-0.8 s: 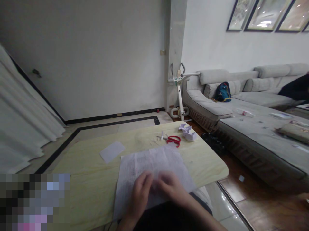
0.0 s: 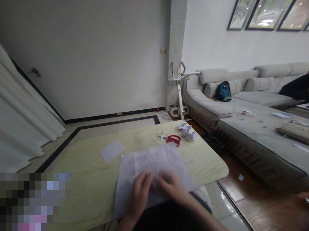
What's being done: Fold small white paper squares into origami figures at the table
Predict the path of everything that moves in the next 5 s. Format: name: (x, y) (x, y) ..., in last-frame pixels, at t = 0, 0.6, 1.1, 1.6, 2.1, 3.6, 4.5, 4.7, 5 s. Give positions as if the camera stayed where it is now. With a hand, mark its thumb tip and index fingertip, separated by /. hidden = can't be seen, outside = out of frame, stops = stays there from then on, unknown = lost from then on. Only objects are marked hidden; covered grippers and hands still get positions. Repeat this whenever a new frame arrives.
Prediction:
small white folded origami paper: (155, 178) (154, 178) (153, 176) (153, 177) (153, 177) (155, 177) (156, 177) (157, 177) (159, 183)
left hand: (151, 174)/(152, 176) (152, 175)/(152, 175) (151, 174)/(152, 178) (150, 176)/(150, 176) (151, 175)/(152, 181) (152, 175)/(151, 179) (154, 176)/(155, 183) (155, 179)/(156, 180) (159, 182)/(162, 184)
right hand: (155, 177)/(160, 186) (157, 175)/(160, 179) (156, 179)/(152, 173) (153, 183)/(151, 172) (154, 181)/(151, 171) (160, 175)/(154, 172) (158, 176)/(152, 172) (158, 176)/(154, 172) (158, 174)/(158, 178)

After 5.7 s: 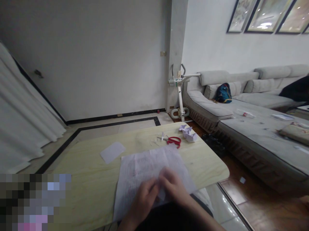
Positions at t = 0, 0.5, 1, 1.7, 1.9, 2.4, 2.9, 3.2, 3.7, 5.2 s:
small white folded origami paper: (161, 189) (161, 191) (160, 188) (159, 186) (159, 187) (159, 188) (160, 190) (159, 188) (157, 182) (157, 180)
left hand: (159, 183)/(162, 186) (158, 183)/(161, 182) (156, 182)/(157, 180) (155, 181)/(155, 180) (155, 181)/(156, 181) (154, 182)/(155, 180) (155, 184)/(156, 182) (155, 182)/(155, 181) (154, 178)/(157, 183) (152, 177)/(153, 174)
right hand: (159, 176)/(161, 180) (157, 177)/(163, 183) (159, 175)/(164, 183) (159, 175)/(165, 184) (160, 176)/(166, 185) (159, 175)/(164, 183) (160, 176)/(167, 184) (159, 175)/(165, 183) (159, 175)/(164, 184) (156, 180)/(161, 188)

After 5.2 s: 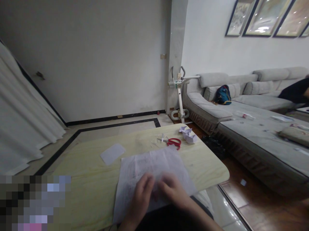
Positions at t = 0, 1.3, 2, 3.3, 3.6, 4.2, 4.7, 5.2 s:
small white folded origami paper: (157, 182) (156, 182) (157, 181) (156, 179) (155, 178) (154, 177) stops
left hand: (152, 179)/(153, 176) (152, 181)/(152, 180) (152, 180)/(151, 177) (152, 178)/(153, 177) (152, 179)/(154, 179) (153, 177)/(156, 182) (152, 178)/(154, 181) (153, 175)/(157, 180)
right hand: (156, 181)/(161, 190) (156, 180)/(161, 188) (156, 181)/(164, 188) (156, 179)/(160, 185) (155, 178)/(161, 181) (158, 178)/(159, 179) (159, 177)/(154, 172) (158, 179)/(152, 171)

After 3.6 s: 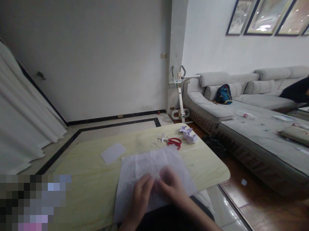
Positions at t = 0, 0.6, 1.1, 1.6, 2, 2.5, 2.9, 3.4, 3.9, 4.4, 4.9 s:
left hand: (152, 179)/(155, 179) (153, 177)/(156, 182) (153, 178)/(154, 181) (153, 175)/(157, 180) (151, 175)/(156, 179) (149, 176)/(151, 175) (147, 178)/(149, 175) (147, 178)/(148, 174) (150, 181)/(151, 176) (155, 178)/(156, 173) (157, 180)/(155, 173)
right hand: (156, 178)/(161, 181) (158, 178)/(160, 179) (159, 177)/(154, 172) (158, 179)/(152, 171) (159, 180)/(154, 171) (158, 181)/(151, 170) (158, 179)/(152, 172) (158, 180)/(151, 174) (159, 179)/(155, 176) (159, 177)/(158, 178) (160, 176)/(163, 181)

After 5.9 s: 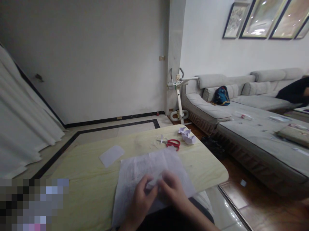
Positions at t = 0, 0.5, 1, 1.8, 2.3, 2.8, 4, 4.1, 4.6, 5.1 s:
small white folded origami paper: (154, 183) (153, 181) (153, 179) (152, 179) (151, 178) (151, 177) (153, 179) stops
left hand: (156, 184)/(154, 179) (155, 182)/(152, 178) (154, 180)/(151, 177) (152, 179)/(151, 179) (153, 178)/(152, 184) (153, 179)/(152, 185) stops
right hand: (157, 179)/(165, 185) (157, 178)/(165, 185) (157, 177)/(163, 186) (156, 179)/(157, 184) (156, 178)/(158, 185) (156, 179)/(157, 183) (157, 177)/(162, 183) (157, 177)/(161, 183) (158, 178)/(158, 181) (159, 179)/(158, 180)

